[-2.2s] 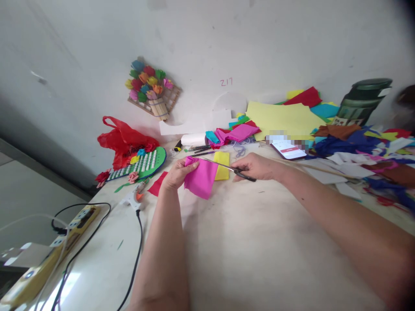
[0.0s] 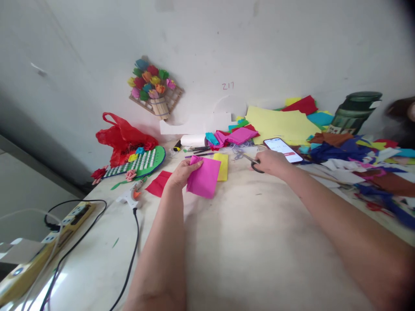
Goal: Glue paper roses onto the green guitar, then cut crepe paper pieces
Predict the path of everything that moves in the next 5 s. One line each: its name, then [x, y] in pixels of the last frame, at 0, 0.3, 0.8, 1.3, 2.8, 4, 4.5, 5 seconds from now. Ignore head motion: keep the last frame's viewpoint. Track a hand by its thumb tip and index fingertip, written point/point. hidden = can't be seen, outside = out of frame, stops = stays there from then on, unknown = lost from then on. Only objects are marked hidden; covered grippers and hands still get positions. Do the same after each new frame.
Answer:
black-handled scissors: [252, 162] [250, 165] [254, 172] stops
folded pink crepe paper: [204, 177] [204, 172] [207, 167] [216, 164] [251, 144] [233, 137] stops
folded yellow crepe paper: [221, 166] [221, 166] [221, 166] hidden [213, 159] [212, 162] [230, 159] [231, 156]
left hand: [203, 162]/[203, 163] [201, 158]/[201, 157] [200, 155]/[199, 156] [207, 153]/[208, 153] [212, 164]/[212, 158] [210, 163]/[212, 162] [215, 165]/[208, 169] [215, 164]/[208, 172]
right hand: [250, 167]/[255, 165] [252, 172]/[258, 170] [235, 161]/[238, 165] [224, 169]/[223, 171] [260, 147]/[260, 146] [237, 131]/[239, 131] [231, 160]/[231, 162] [232, 157]/[232, 158]

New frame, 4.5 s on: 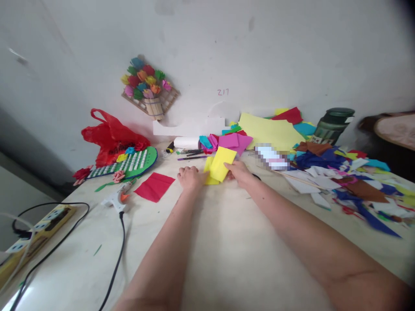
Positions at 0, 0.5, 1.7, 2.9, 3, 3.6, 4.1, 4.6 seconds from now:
folded yellow crepe paper: [222, 163] [224, 161] [223, 159] [215, 167] [215, 168] [215, 168] [215, 167] [218, 167]
folded yellow crepe paper: [209, 174] [210, 173] [204, 168] [204, 167] [204, 167] hidden hidden hidden
left hand: [208, 168]/[200, 172] [208, 168]/[200, 176] [201, 169]/[199, 159] [204, 166]/[207, 169] [205, 166]/[207, 169] [206, 167]/[207, 164] [206, 168]/[207, 160] [207, 168]/[209, 160]
right hand: [224, 164]/[223, 166] [225, 162]/[224, 162] [223, 160]/[223, 160] [216, 168]/[217, 169] [216, 168]/[217, 169] [216, 168]/[219, 168] [216, 168]/[219, 166] [219, 162]/[219, 156]

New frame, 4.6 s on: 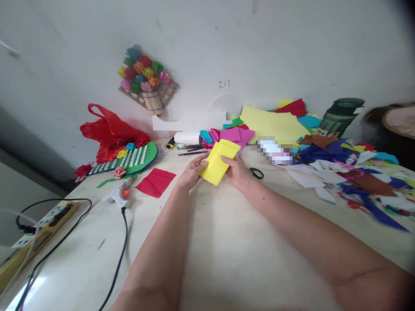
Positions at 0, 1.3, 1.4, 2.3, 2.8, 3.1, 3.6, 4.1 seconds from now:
black-handled scissors: [252, 171] [252, 171] [252, 171] [252, 171] [252, 171] [252, 171] [241, 166] hidden
folded yellow crepe paper: [220, 162] [224, 155] [221, 155] [211, 152] [202, 157] [188, 156] [185, 156] [182, 156]
left hand: [208, 163]/[211, 155] [215, 157]/[216, 152] [212, 158]/[213, 152] [207, 156]/[214, 152] [208, 156]/[207, 150] [194, 155]/[190, 150] [189, 155]/[187, 150] [187, 154]/[184, 149]
right hand: [221, 157]/[220, 150] [227, 153]/[229, 150] [226, 154]/[228, 150] [222, 155]/[224, 151] [221, 154]/[222, 155] [243, 170]/[245, 169] [251, 172]/[250, 168] unknown

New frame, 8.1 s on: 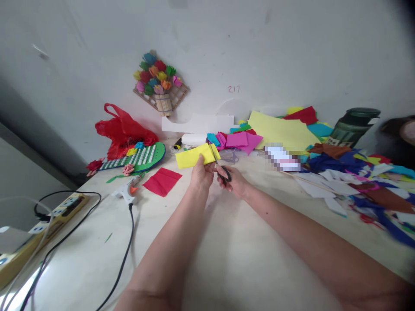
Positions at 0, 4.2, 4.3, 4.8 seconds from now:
black-handled scissors: [218, 166] [227, 163] [231, 162] [248, 162]
right hand: [217, 167]/[219, 175] [221, 164]/[225, 170] [224, 161]/[228, 167] [245, 166]/[251, 166]

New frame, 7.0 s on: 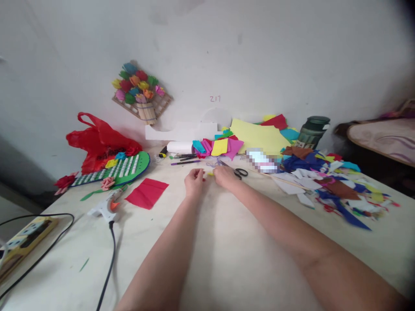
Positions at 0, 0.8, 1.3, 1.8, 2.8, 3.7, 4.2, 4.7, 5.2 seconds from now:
small yellow crepe paper strip: [211, 174] [233, 194] [238, 200] [242, 191] hidden hidden hidden hidden hidden
left hand: [204, 169]/[203, 170] [230, 191]/[226, 190] [228, 190]/[226, 188] [228, 189]/[221, 184] [228, 190]/[224, 185] [188, 189]/[178, 183] [191, 188]/[180, 181] [172, 191]/[172, 194] [168, 194]/[171, 195]
right hand: [217, 176]/[214, 176] [229, 185]/[225, 183] [226, 184]/[229, 186] [236, 180]/[235, 181] [264, 168]/[258, 173] [233, 191]/[231, 191] [229, 189]/[227, 191] [223, 190]/[221, 191] [223, 191]/[221, 193]

